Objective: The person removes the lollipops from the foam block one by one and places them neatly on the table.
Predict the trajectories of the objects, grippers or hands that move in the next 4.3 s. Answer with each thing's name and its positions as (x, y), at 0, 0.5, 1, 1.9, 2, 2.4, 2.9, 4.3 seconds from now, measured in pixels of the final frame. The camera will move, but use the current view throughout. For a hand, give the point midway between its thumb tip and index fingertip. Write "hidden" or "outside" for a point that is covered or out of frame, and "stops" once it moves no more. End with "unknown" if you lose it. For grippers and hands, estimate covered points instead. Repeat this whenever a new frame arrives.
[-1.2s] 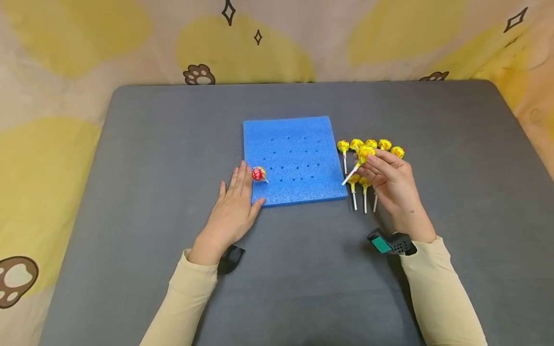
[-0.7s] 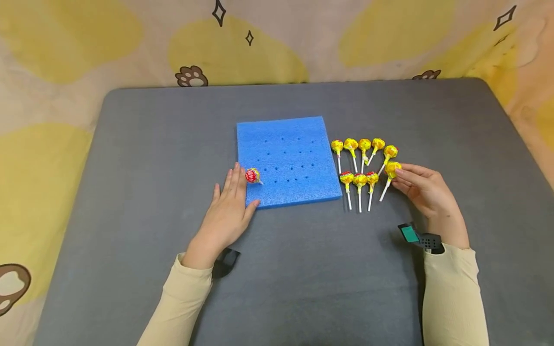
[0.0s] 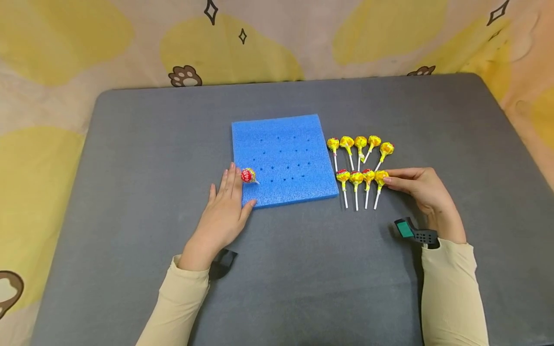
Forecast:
right hand: (380, 177) (379, 175) (382, 175) (397, 156) (393, 155) (360, 159) (320, 163) (251, 176)

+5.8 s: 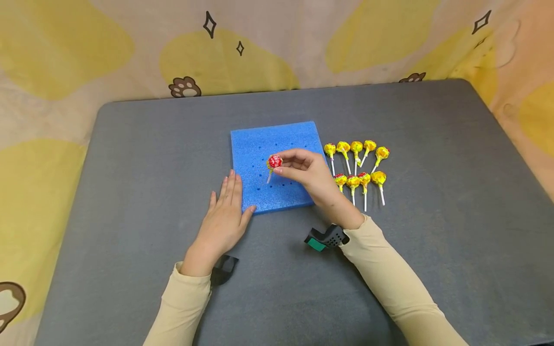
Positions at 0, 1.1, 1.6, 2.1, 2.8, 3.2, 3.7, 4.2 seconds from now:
red and yellow wrapped lollipop: (274, 165) (300, 159) (331, 151) (355, 141) (365, 138) (383, 139) (405, 147) (394, 163)
right hand: (272, 166) (304, 156) (334, 147) (359, 136) (371, 134) (389, 134) (412, 143) (398, 157)

